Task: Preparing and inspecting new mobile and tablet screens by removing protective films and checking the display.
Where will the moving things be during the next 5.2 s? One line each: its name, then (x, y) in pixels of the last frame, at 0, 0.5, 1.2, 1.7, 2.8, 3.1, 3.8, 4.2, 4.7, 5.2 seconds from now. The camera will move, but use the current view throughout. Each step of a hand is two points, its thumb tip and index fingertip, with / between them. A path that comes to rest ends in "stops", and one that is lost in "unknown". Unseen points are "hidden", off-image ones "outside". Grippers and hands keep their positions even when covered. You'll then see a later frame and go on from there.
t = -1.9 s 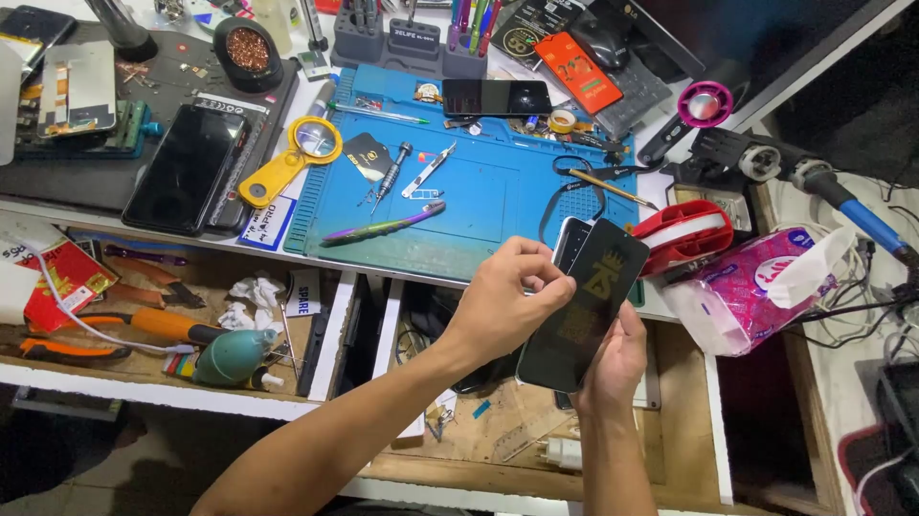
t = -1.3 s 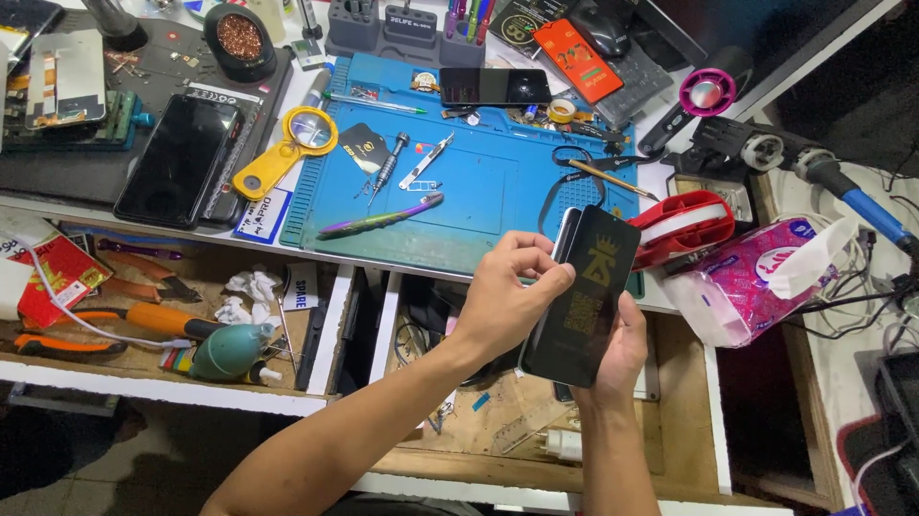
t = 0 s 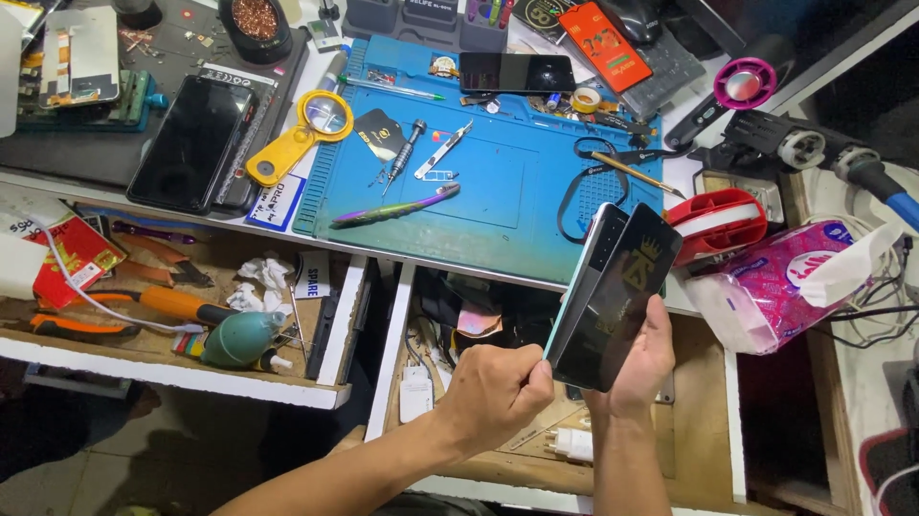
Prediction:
smartphone with gold crown logo screen: (613, 297) (608, 300) (633, 296) (629, 298) (640, 299) (629, 299) (594, 325) (592, 327) (596, 298) (598, 294)
left hand: (542, 367)/(515, 398) (549, 320)/(512, 341) (548, 355)/(539, 375) (545, 342)/(542, 368) (544, 367)/(536, 381) (542, 353)/(521, 375) (572, 232)/(535, 257) (570, 229)/(537, 257) (512, 278)/(519, 272) (577, 365)/(544, 253)
right hand: (657, 299)/(614, 269) (652, 299)/(609, 287) (680, 304)/(660, 270) (677, 310)/(659, 276) (686, 318)/(659, 277) (676, 316)/(640, 275) (640, 312)/(625, 306) (636, 311)/(617, 301) (642, 297)/(604, 274) (627, 299)/(603, 267)

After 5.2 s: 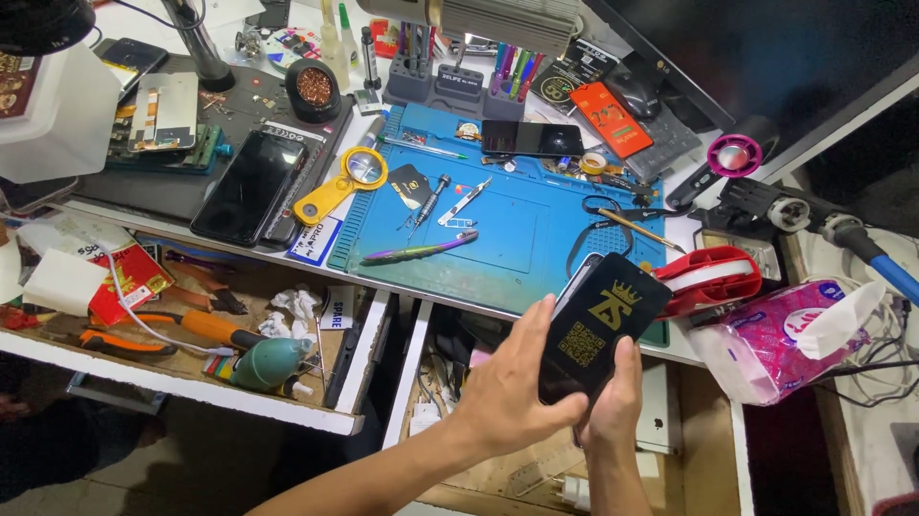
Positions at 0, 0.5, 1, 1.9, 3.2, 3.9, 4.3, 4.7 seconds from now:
smartphone with gold crown logo screen: (600, 333) (603, 336) (601, 347) (599, 327) (609, 327) (652, 342) (565, 289) (546, 279)
purple and green toothbrush: (419, 251) (413, 240) (368, 216) stops
left hand: (580, 396)/(551, 293) (412, 248)/(411, 241) (516, 293)/(523, 275) (579, 401)/(558, 289) (574, 387)/(554, 296) (574, 380)/(544, 263) (525, 325)/(524, 216) (507, 314)/(517, 214)
right hand: (627, 339)/(606, 310) (640, 340)/(606, 314) (638, 344)/(596, 322) (610, 337)/(587, 310) (609, 346)/(653, 298) (620, 370)/(658, 310) (648, 410)/(621, 362) outside

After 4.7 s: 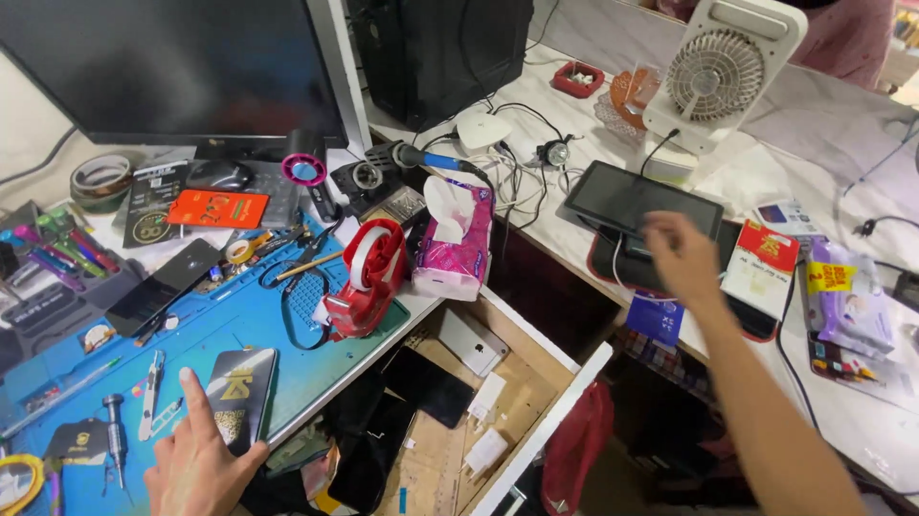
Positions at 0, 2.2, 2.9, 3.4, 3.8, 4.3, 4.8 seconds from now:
smartphone with gold crown logo screen: (238, 400) hidden (125, 503) stops
black Advan tablet: (642, 205) (470, 305) (269, 490) (240, 515) outside outside outside
left hand: (267, 440)/(181, 369) (448, 370)/(435, 353) (201, 479)/(206, 435) (201, 487)/(215, 441) (247, 496)/(284, 428) (255, 499)/(289, 430) (269, 484)/(284, 426)
right hand: (652, 235)/(646, 219) (505, 299)/(467, 251) (396, 489)/(377, 405) outside/(326, 456) (250, 455)/(209, 384) outside/(169, 484) (216, 493)/(202, 462)

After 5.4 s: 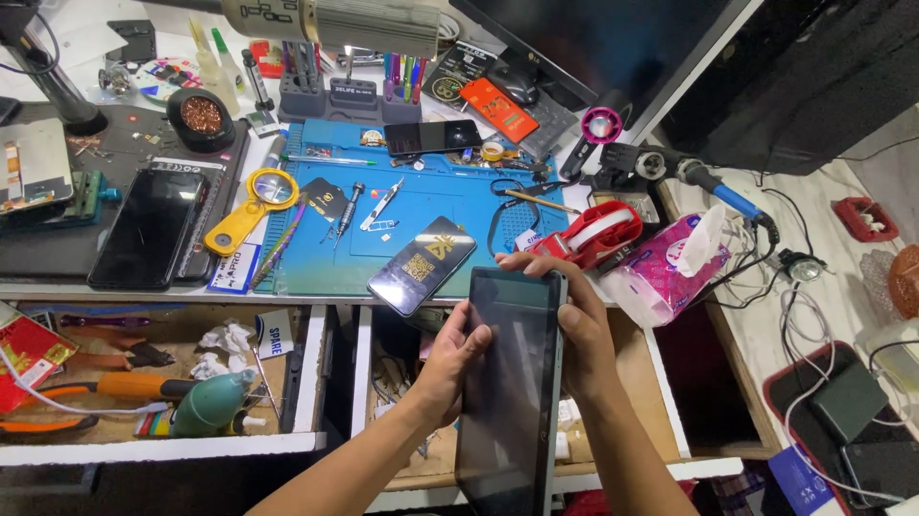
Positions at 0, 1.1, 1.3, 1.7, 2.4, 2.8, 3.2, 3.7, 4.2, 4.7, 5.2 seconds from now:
black Advan tablet: (510, 394) (505, 386) (504, 385) (503, 386) (504, 385) (502, 384) (502, 380) (493, 274) (525, 308) (554, 332) (550, 339)
left hand: (486, 330)/(496, 299) (485, 316)/(484, 288) (484, 315)/(484, 286) (483, 314)/(481, 285) (483, 313)/(480, 284) (483, 315)/(480, 286) (483, 311)/(482, 286) (391, 255)/(404, 250) (399, 313)/(408, 263) (442, 329)/(444, 292) (442, 341)/(443, 298)
right hand: (562, 308)/(528, 277) (558, 290)/(521, 254) (558, 289)/(520, 253) (554, 289)/(518, 250) (555, 286)/(520, 252) (555, 284)/(518, 249) (556, 277)/(516, 242) (527, 458)/(563, 365) (592, 367)/(598, 332) (627, 377)/(619, 342) (635, 391)/(613, 363)

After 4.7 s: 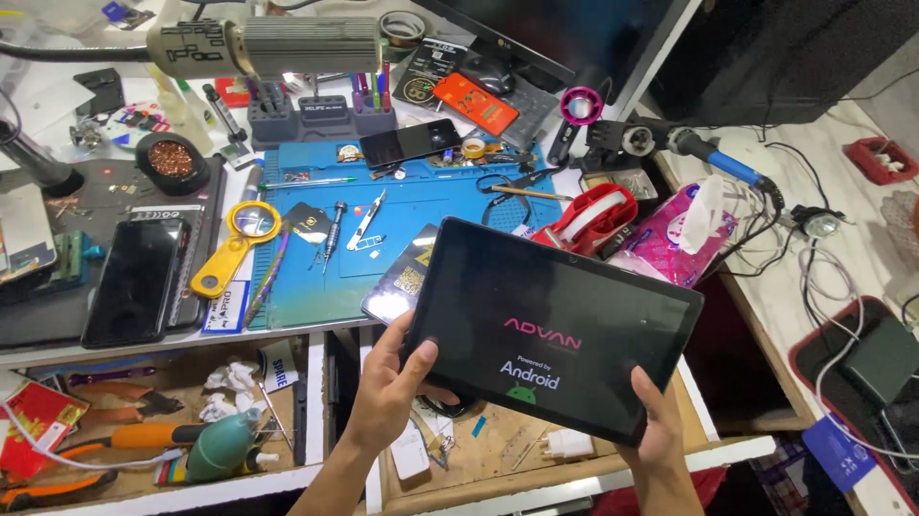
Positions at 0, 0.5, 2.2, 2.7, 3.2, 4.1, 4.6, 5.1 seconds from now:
smartphone with gold crown logo screen: (404, 277) (404, 277) (404, 277) (404, 277) (423, 266) (433, 273) (455, 287) (483, 299)
black Advan tablet: (553, 330) (572, 337) hidden hidden hidden hidden hidden hidden
left hand: (432, 344)/(434, 304) (436, 356)/(434, 309) (430, 409)/(448, 393) (402, 360)/(399, 316) (423, 321)/(398, 231) (431, 328)/(406, 227) (467, 358)/(397, 240) (472, 394)/(427, 256)
right hand: (635, 366)/(625, 328) (646, 380)/(621, 351) unknown

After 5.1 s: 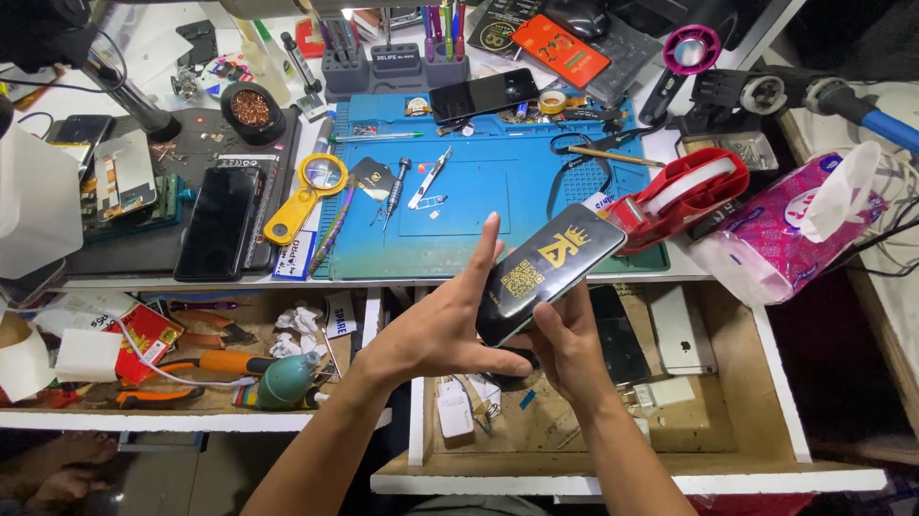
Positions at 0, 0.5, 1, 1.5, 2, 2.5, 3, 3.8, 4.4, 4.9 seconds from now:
smartphone with gold crown logo screen: (549, 274) (559, 268) (558, 271) (540, 277) (529, 277) (533, 276) (530, 279) (536, 291) (568, 301) (594, 328)
left hand: (525, 375)/(491, 221) (504, 339)/(507, 295) (498, 327)/(505, 302) (474, 334)/(481, 305) (452, 331)/(463, 302) (459, 331)/(462, 302) (459, 335)/(464, 303) (407, 299)/(416, 261) (511, 369)/(521, 356) (579, 422)/(574, 385)
right hand: (539, 302)/(557, 247) (553, 295)/(581, 246) (536, 301)/(566, 260) (530, 308)/(551, 253) (537, 309)/(553, 252) (548, 312)/(558, 251) (545, 312)/(553, 255) (549, 299)/(542, 265) (568, 302)/(527, 292) (601, 315)/(589, 296)

